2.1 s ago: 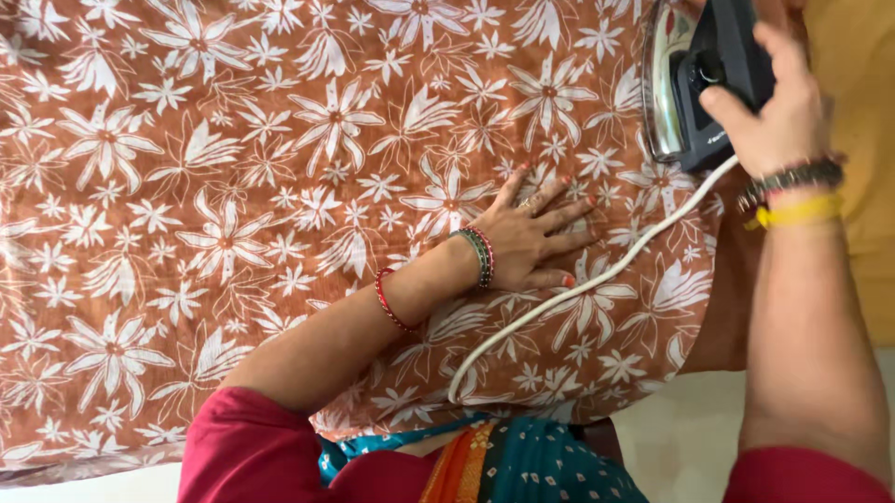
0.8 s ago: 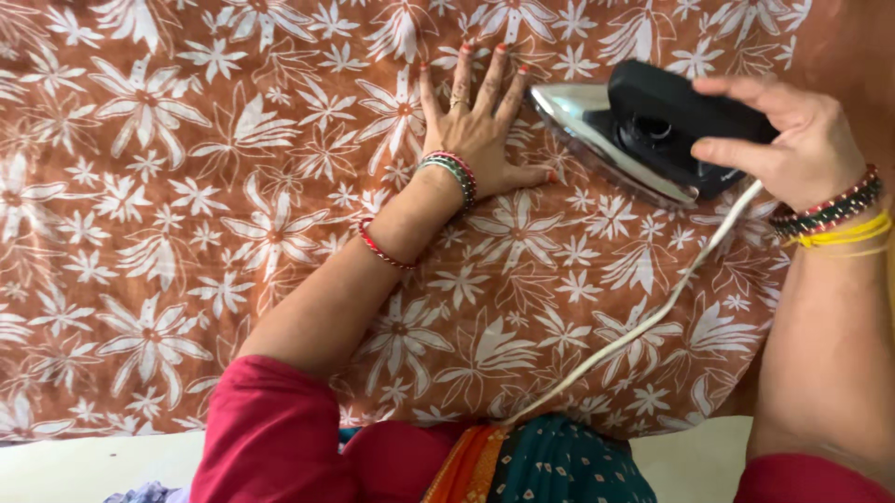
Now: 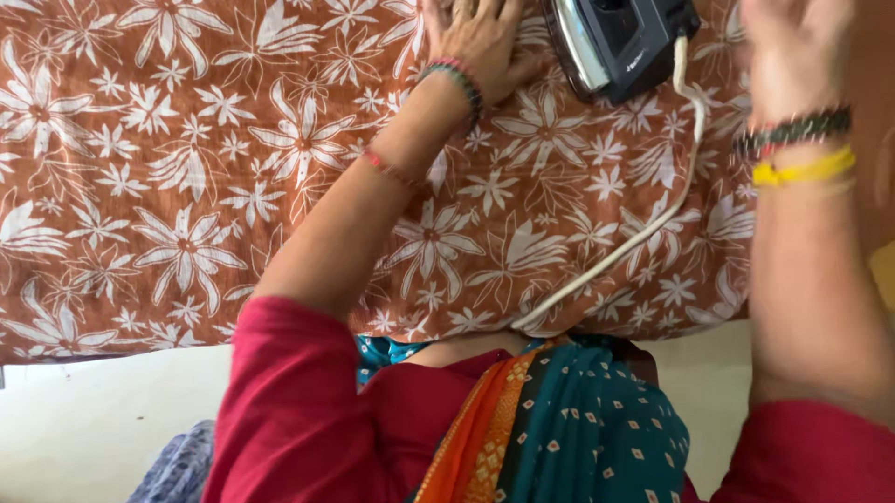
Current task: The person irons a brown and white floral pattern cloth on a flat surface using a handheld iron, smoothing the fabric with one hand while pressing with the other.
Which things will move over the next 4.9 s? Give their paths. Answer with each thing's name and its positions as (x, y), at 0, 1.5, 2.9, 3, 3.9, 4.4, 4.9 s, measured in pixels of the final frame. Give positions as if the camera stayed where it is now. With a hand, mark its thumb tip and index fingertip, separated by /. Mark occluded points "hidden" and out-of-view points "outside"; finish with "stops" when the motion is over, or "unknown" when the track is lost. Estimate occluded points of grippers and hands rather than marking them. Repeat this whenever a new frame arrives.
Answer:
left hand: (551, 68)/outside (372, 90)/(326, 5) outside outside unknown
right hand: (737, 9)/(753, 1) (410, 90)/(439, 1) (419, 98)/(463, 18) (418, 102)/(461, 24) (418, 107)/(460, 35) (404, 99)/(440, 17) (403, 96)/(440, 16)

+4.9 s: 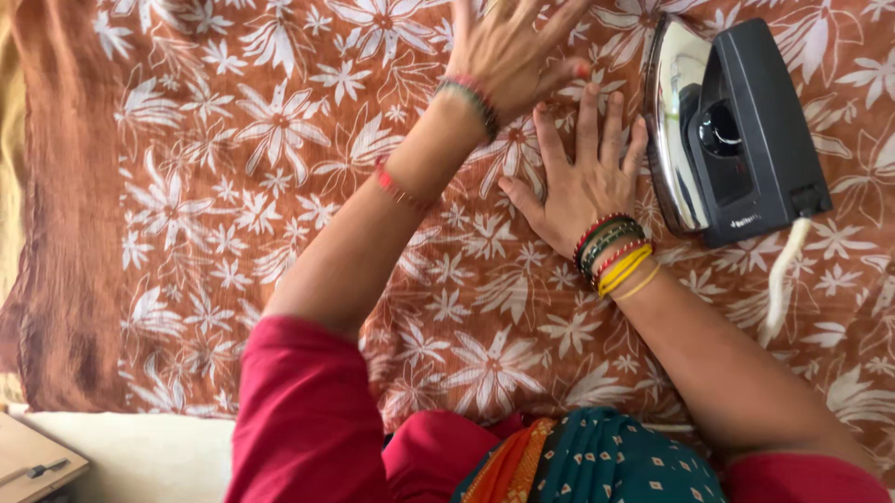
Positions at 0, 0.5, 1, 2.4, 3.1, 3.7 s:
black and chrome corded iron: (730, 133) (730, 133) (758, 173) (509, 165) (374, 168) (290, 136)
left hand: (586, 74)/(586, 1) (521, 228)/(491, 151) (635, 346)/(656, 268) (492, 218)/(457, 134) (369, 217)/(332, 153) (303, 159)/(243, 109)
right hand: (506, 181)/(544, 108) (637, 144)/(662, 88) (779, 192)/(838, 112) (665, 102)/(657, 99) (685, 114)/(683, 105) (682, 75)/(679, 63)

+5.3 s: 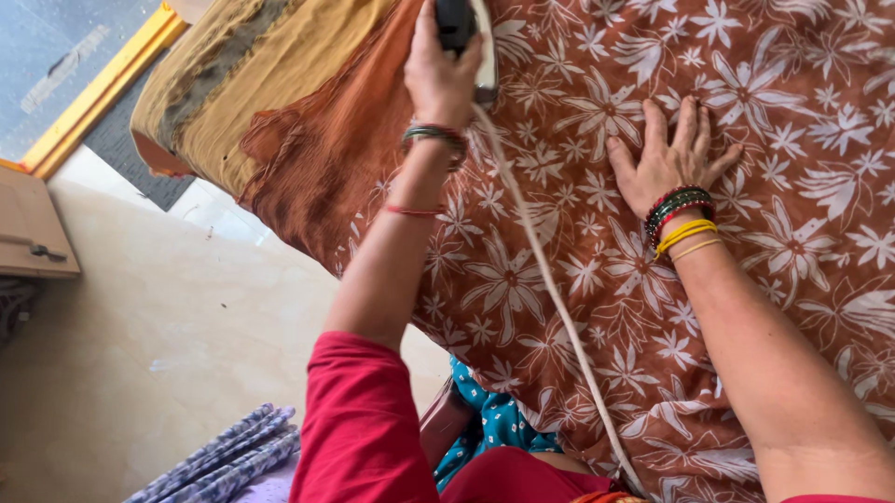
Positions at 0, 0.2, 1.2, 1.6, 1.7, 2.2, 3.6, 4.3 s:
black and chrome corded iron: (464, 31) (477, 40) (500, 84) (510, 103) (520, 119) (554, 105) (621, 119) (626, 94)
left hand: (483, 38)/outside (455, 25)/(435, 7) unknown

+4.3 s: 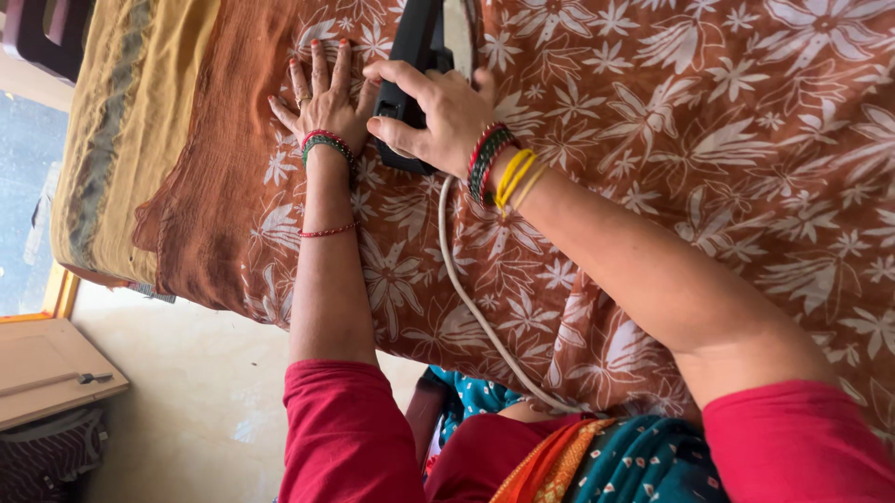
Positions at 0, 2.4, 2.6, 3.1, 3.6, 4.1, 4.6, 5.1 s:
black and chrome corded iron: (428, 70) (555, 87) (555, 87) (555, 87) (555, 87) (555, 94) (677, 81) (689, 71)
left hand: (379, 79)/(344, 39) (467, 71)/(419, 13) (460, 68)/(422, 11) (466, 65)/(432, 3) (469, 51)/outside unknown

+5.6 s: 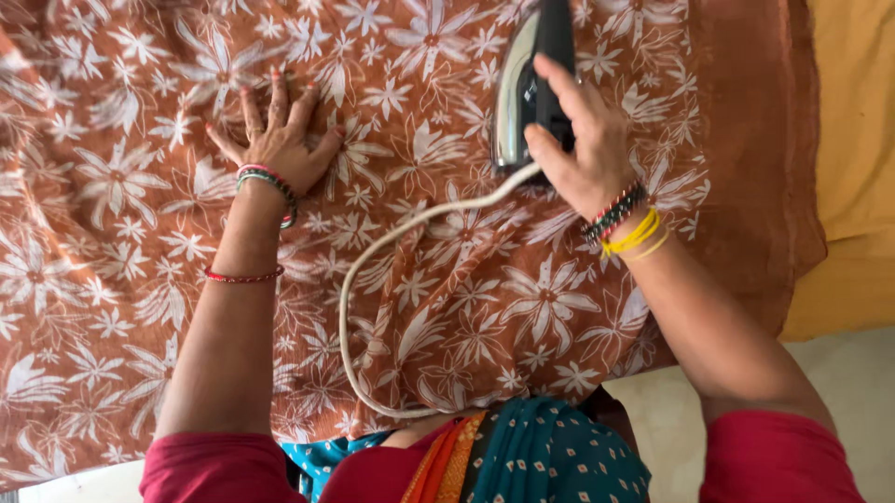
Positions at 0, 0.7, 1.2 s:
black and chrome corded iron: (536, 91) (611, 84) (678, 98)
left hand: (344, 127)/(317, 81) (455, 128)/(445, 75) (454, 137)/(443, 89)
right hand: (527, 131)/(542, 58) (624, 103)/(640, 45) (692, 104)/(715, 65)

